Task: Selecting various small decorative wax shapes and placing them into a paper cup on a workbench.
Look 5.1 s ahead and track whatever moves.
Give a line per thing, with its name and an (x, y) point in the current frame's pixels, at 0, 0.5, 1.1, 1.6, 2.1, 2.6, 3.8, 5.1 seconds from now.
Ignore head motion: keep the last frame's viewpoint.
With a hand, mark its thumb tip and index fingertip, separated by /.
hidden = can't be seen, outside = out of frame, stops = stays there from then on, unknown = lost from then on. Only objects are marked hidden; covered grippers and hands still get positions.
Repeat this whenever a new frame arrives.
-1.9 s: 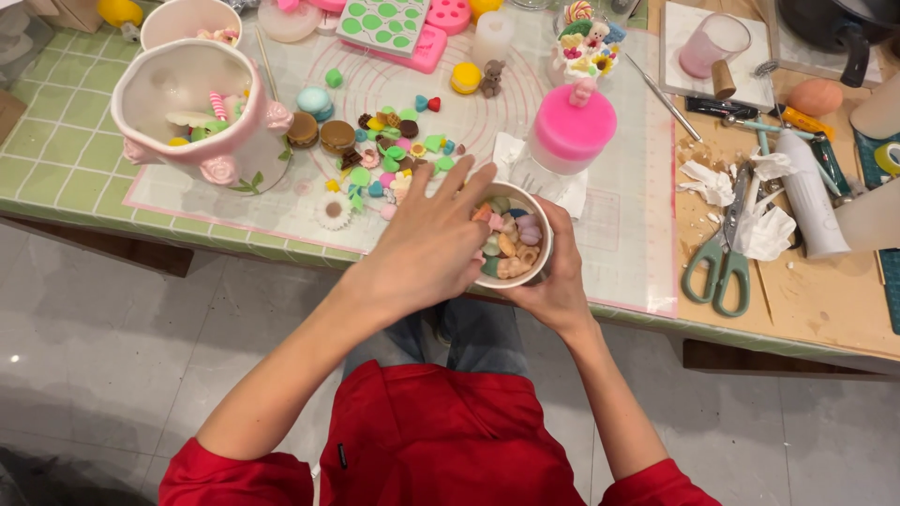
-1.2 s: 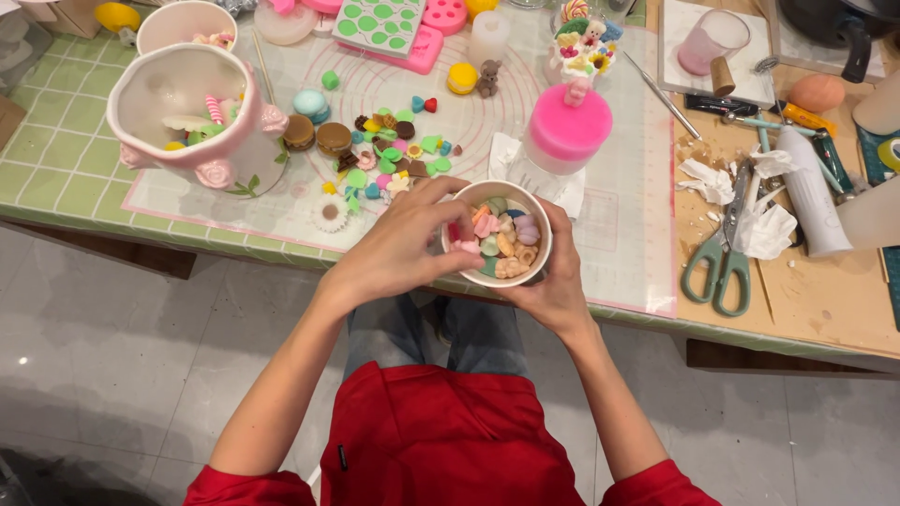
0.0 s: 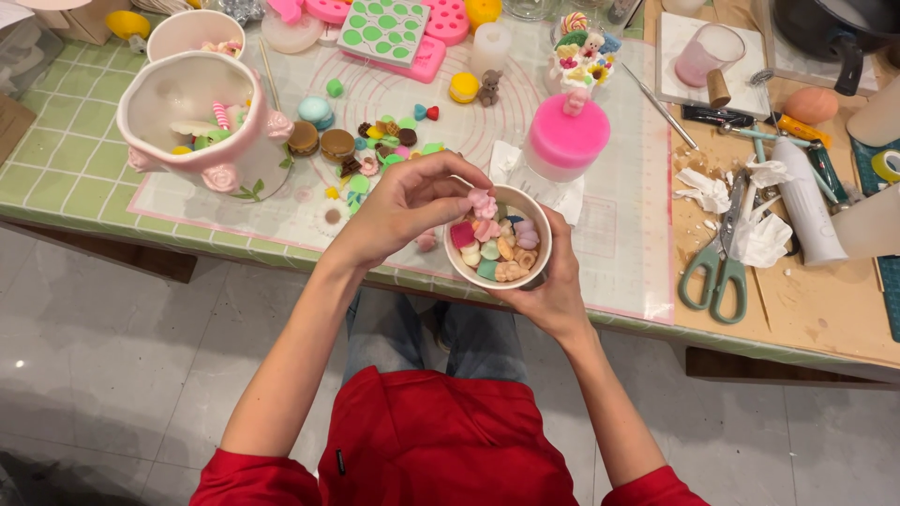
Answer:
pink wax figurine: (482, 204) (485, 196) (612, 67) (588, 82) (568, 94) (551, 104) (552, 102) (483, 199)
left hand: (471, 204)/(484, 185) (477, 197)/(489, 176) (613, 59)/(631, 12) (591, 100)/(614, 73) (578, 98)/(601, 75) (555, 109)/(573, 68) (578, 116)/(592, 58) (484, 211)/(497, 181)

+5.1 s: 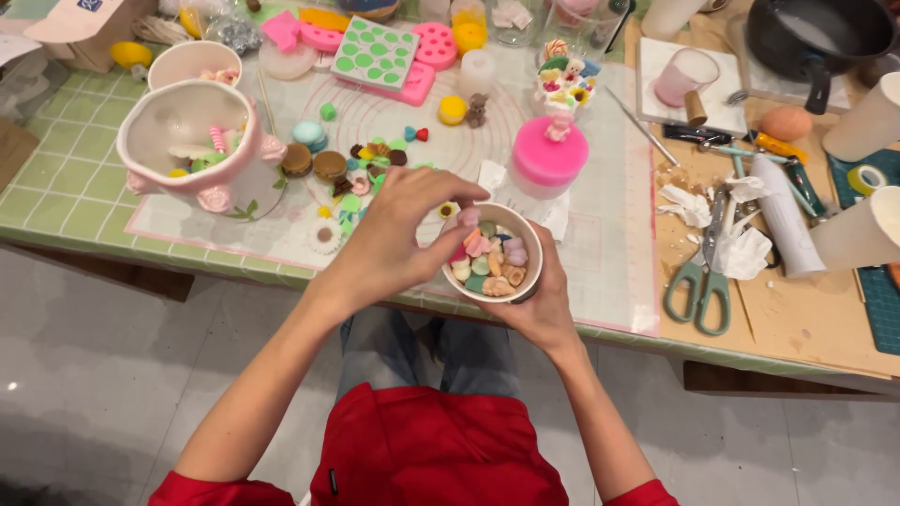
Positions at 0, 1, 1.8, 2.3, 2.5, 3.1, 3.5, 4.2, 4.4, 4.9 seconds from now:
white wax bear: hidden hidden hidden (487, 241) (490, 223) (483, 202) (479, 186) stops
left hand: (469, 228)/(481, 199) (478, 257)/(492, 242) (480, 263)/(474, 249) (473, 265)/(473, 235) (477, 253)/(483, 219) (494, 223)/(453, 172) (489, 215)/(464, 158) (493, 210)/(471, 172) stops

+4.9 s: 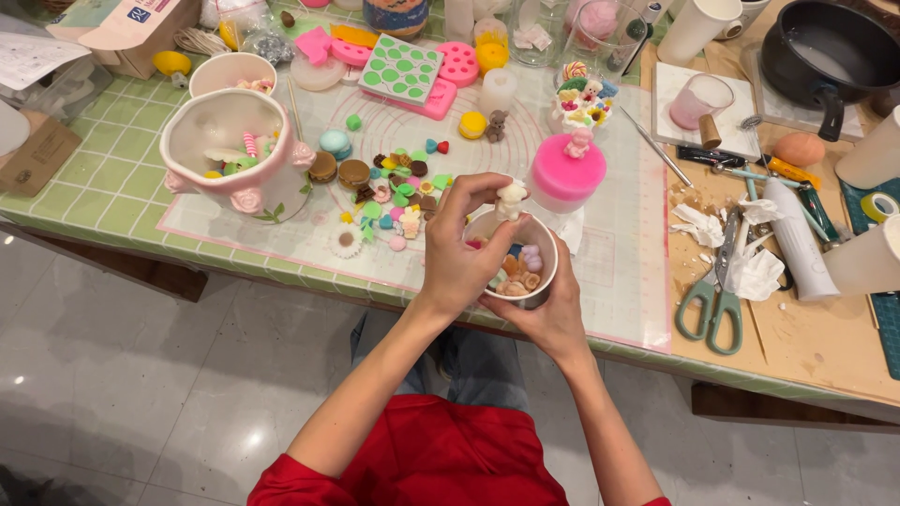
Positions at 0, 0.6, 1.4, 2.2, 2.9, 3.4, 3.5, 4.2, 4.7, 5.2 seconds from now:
pink wax bear: (578, 143) (578, 143) (578, 143) (586, 135) (509, 173) (523, 242) stops
white wax bear: (512, 198) (507, 198) (580, 212) (631, 134) (589, 141) (580, 141) stops
left hand: (520, 219)/(501, 181) (521, 216)/(501, 179) (588, 232)/(575, 185) (591, 150)/(580, 119) (513, 181)/(508, 167) (500, 234)/(498, 204) (431, 211)/(429, 182) (366, 252)/(350, 205) (421, 229)/(415, 199) (409, 234)/(423, 208)
right hand: (481, 297)/(531, 221) (488, 299)/(544, 224) (585, 239)/(599, 193) (620, 152)/(617, 131) (584, 156)/(580, 131) (650, 156)/(646, 136) (646, 208)/(646, 184) (492, 294)/(559, 211) (491, 301)/(565, 222) (491, 309)/(563, 235)

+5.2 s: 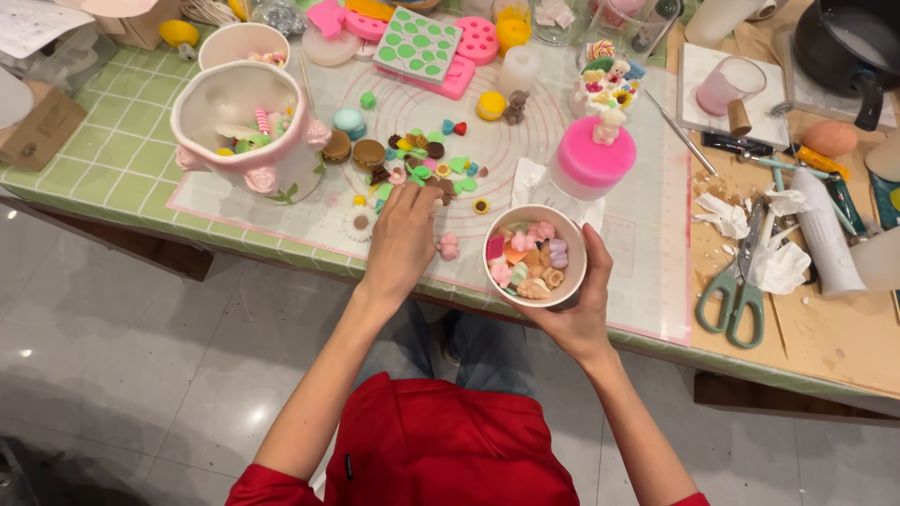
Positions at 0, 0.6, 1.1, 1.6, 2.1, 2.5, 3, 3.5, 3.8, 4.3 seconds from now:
small pink wax figurine: (449, 246) (449, 246) (454, 248) (469, 241) (488, 233) (515, 256) (515, 256) (515, 256) (515, 256) hidden
left hand: (424, 220)/(439, 194) (443, 242)/(449, 219) (449, 259)/(465, 231) (451, 263)/(462, 248) (495, 234)/(508, 205) (507, 225)/(521, 196) (446, 232)/(454, 212) (502, 223)/(507, 194) (514, 237)/(527, 212) (541, 293)/(550, 279)

